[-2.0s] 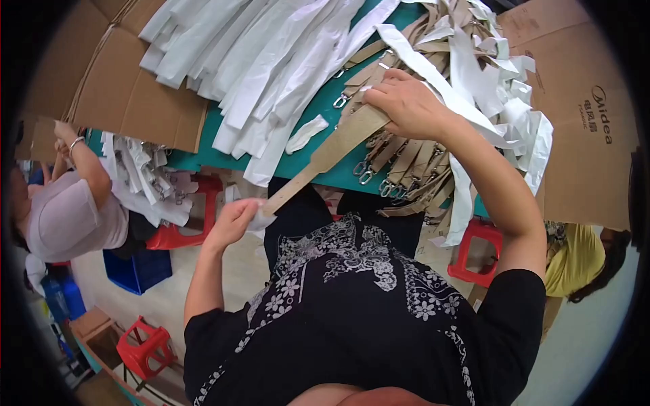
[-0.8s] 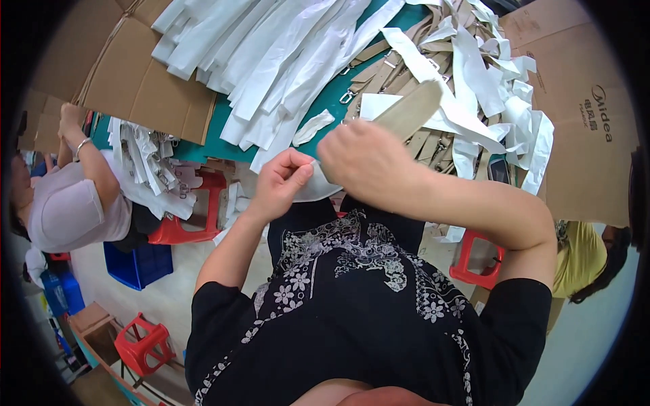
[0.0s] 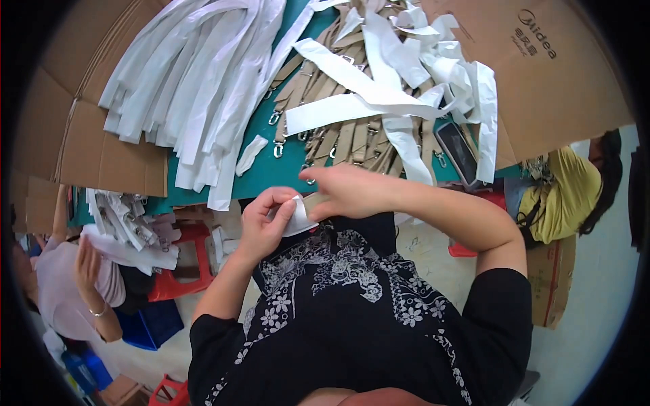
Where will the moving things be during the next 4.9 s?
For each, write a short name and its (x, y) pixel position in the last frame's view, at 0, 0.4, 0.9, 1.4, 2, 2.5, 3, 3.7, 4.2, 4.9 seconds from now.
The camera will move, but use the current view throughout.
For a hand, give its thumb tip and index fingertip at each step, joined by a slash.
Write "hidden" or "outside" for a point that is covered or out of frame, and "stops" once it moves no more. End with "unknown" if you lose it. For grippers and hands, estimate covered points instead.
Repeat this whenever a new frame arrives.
long white sleeve: (297, 218) (341, 265) (334, 255) (325, 245) stops
long white sleeve: (355, 79) (355, 79) (355, 79) (355, 79) (341, 75) (321, 125) (168, 258) (228, 209) (247, 216) (304, 199)
long white sleeve: (401, 137) (401, 137) (401, 137) (401, 137) (401, 137) (401, 137) (401, 137) (426, 109) (454, 83) hidden
beige strap with metal clasps: hidden hidden hidden hidden hidden hidden hidden hidden (383, 109) (363, 112)
left hand: (292, 204)/(292, 203) (305, 239)/(300, 237) (293, 263)/(283, 263) (255, 149)/(248, 148) (342, 160)/(324, 155) (285, 93)/(293, 86) (44, 258)/(48, 269) (213, 199)/(214, 205) (243, 207)/(247, 205) (296, 196)/(298, 195)
right hand: (316, 218)/(309, 185) (409, 261)/(408, 255) (406, 254)/(409, 248) (385, 128)/(386, 123) (323, 72)/(338, 59) (321, 131)/(319, 101) (457, 84)/(450, 74) (445, 45)/(441, 37) (467, 40)/(460, 32) (352, 121)/(348, 125)

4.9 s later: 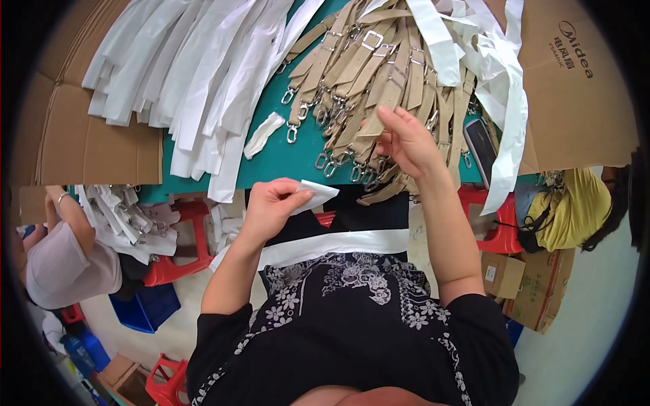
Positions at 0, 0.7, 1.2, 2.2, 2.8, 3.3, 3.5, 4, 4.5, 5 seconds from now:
long white sleeve: (315, 194) (318, 212) (328, 215) (321, 205) (311, 210) (294, 218) (288, 214) (272, 220) (274, 208) (272, 208)
beige strap with metal clasps: (387, 99) (384, 125) (383, 128) (367, 128) (362, 122) (357, 114) (352, 110) (346, 115) (336, 126) (347, 126)
left hand: (308, 192)/(310, 192) (322, 199)/(324, 197) (333, 221)/(333, 217) (328, 208)/(324, 201) (313, 193)/(315, 184) (295, 191)/(300, 183) (287, 190)/(293, 185) (271, 198)/(275, 196) (274, 195)/(276, 190) (269, 197)/(272, 194)
right hand: (378, 112)/(372, 114) (383, 148)/(369, 142) (383, 154)/(367, 147) (353, 163)/(343, 154) (322, 185)/(319, 182) (310, 194)/(307, 195) (309, 175)/(303, 182) (316, 153)/(304, 156) (285, 197)/(283, 188) (283, 199)/(281, 185)

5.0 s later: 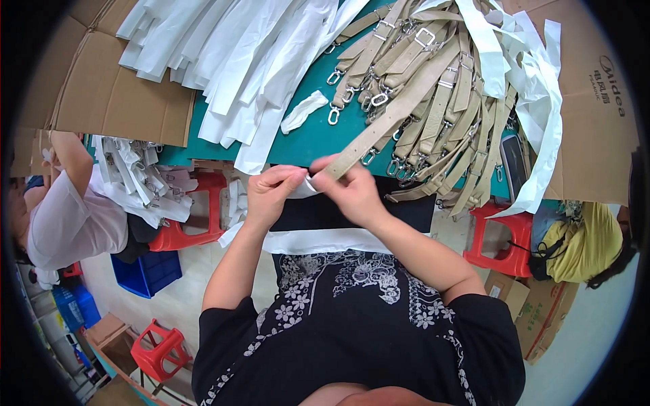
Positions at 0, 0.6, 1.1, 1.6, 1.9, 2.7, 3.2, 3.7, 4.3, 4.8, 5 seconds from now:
long white sleeve: (304, 188) (299, 188) (293, 189) (289, 189) (282, 190) (348, 219) (359, 243) stops
beige strap with metal clasps: (391, 117) (381, 118) (358, 142) (356, 144) (313, 202) (439, 204) hidden hidden hidden hidden hidden
long white sleeve: (485, 49) (485, 49) (485, 49) (485, 49) (485, 49) (485, 49) (485, 49) (489, 33) (456, 105) (224, 276) (256, 235)
left hand: (301, 176)/(304, 173) (293, 176)/(297, 173) (290, 173)/(294, 171) (284, 177)/(289, 173) (284, 176)/(287, 171) (297, 230)/(288, 213) (305, 247)/(294, 244) (405, 183)/(402, 174) (397, 169)/(393, 153) (122, 200)/(141, 163) (284, 130)/(287, 109)
right hand: (317, 180)/(317, 166) (393, 110)/(356, 102) (409, 110)/(375, 96) (369, 127)/(362, 114) (293, 192)/(285, 170) (420, 201)/(421, 191) (460, 256)/(471, 255) (501, 76)/(506, 77) (495, 66)/(479, 55) (267, 286)/(281, 284) (291, 268)/(299, 265)

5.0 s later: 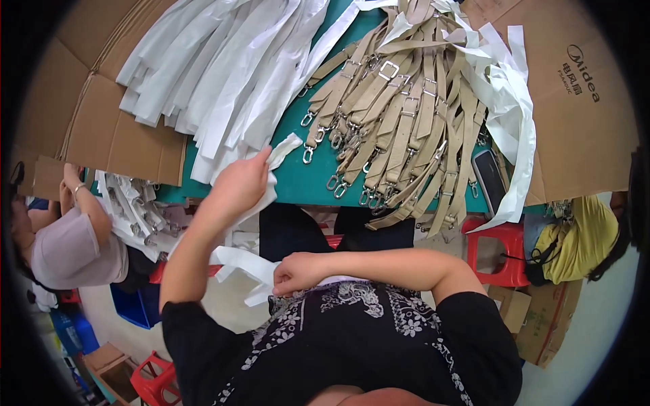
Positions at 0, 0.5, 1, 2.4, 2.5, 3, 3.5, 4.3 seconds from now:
long white sleeve: (242, 261) (255, 268) (309, 212) (332, 219) (331, 219) (324, 213) stops
beige strap with metal clasps: hidden hidden (413, 107) (398, 157) (397, 156) (396, 156) (386, 153) (362, 143)
left hand: (264, 169)/(267, 151) (281, 150)/(273, 150) (305, 200)/(310, 203) (329, 228)/(329, 222) (328, 227)/(327, 220) (321, 219)/(320, 214) (323, 215)/(325, 207) (319, 189)/(322, 188)
right hand: (277, 293)/(285, 291) (384, 129)/(392, 136) (413, 111)/(406, 118) (388, 178)/(375, 176) (386, 177)/(374, 175) (385, 169)/(374, 170) (368, 174)/(361, 173) (353, 164)/(346, 172)

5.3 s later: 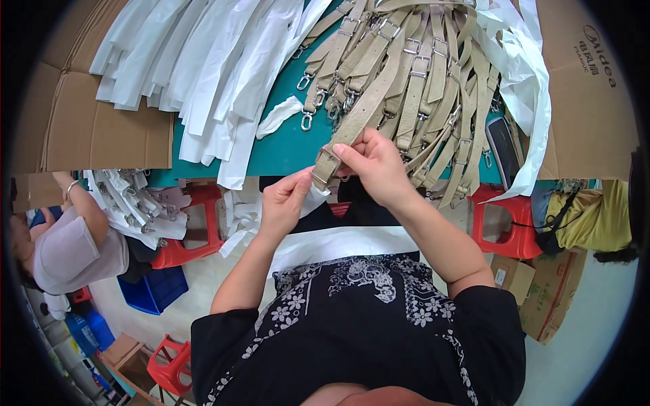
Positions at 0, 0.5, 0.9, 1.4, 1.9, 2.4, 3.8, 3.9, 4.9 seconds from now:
long white sleeve: (313, 199) (322, 194) (328, 189) (325, 188) (262, 224) (288, 189) (273, 189) (270, 188) (289, 187)
beige strap with metal clasps: (361, 112) (369, 115) (365, 112) (371, 111) (321, 126) (336, 114) (345, 134) (345, 137) (351, 140)
left hand: (308, 177)/(314, 171) (337, 200)/(309, 149) (335, 191)/(303, 146) (318, 191)/(315, 172) (253, 201)/(256, 203) (284, 172)/(285, 180) (266, 167)/(268, 171) (264, 166)/(265, 171) (279, 168)/(278, 168)
right hand: (336, 149)/(331, 144) (351, 157)/(344, 141) (340, 170)/(339, 162) (334, 181)/(331, 167) (273, 215)/(271, 208) (302, 171)/(301, 160) (322, 144)/(316, 130) (319, 146)/(313, 133) (297, 190)/(295, 195)

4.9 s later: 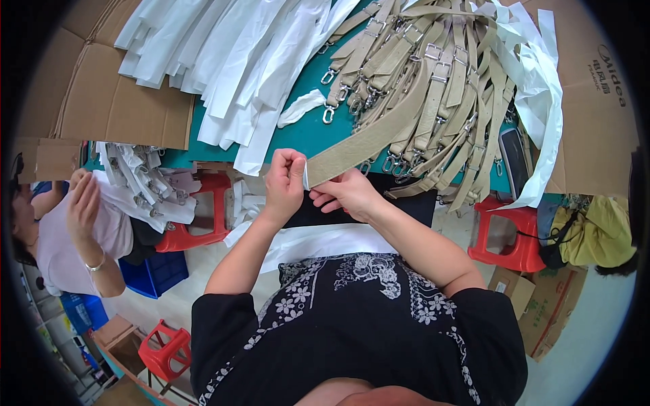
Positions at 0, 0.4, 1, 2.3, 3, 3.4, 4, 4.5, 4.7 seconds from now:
long white sleeve: (306, 178) (311, 176) (303, 180) (295, 183) (382, 218) (356, 240) (365, 236) (380, 233) (380, 233)
beige strap with metal clasps: (371, 137) (379, 131) (365, 111) (317, 175) (502, 200) hidden hidden hidden hidden
long white sleeve: hidden hidden hidden hidden (544, 152) (544, 152) (544, 152) (538, 151) (513, 106)
left hand: (298, 158)/(297, 158) (306, 157)/(303, 157) (296, 159)/(299, 163) (293, 161)/(294, 164) (294, 229)/(285, 221) (284, 239)/(281, 238) (295, 117)/(289, 114) (316, 125)/(309, 112) (378, 143)/(383, 140)
right hand: (314, 182)/(311, 187) (318, 184)/(318, 188) (389, 103)/(397, 99) (306, 182)/(314, 168) (494, 203)/(480, 197) (464, 239)/(460, 239) (445, 238)/(447, 240) (553, 112)/(560, 112) (510, 107)/(512, 88)

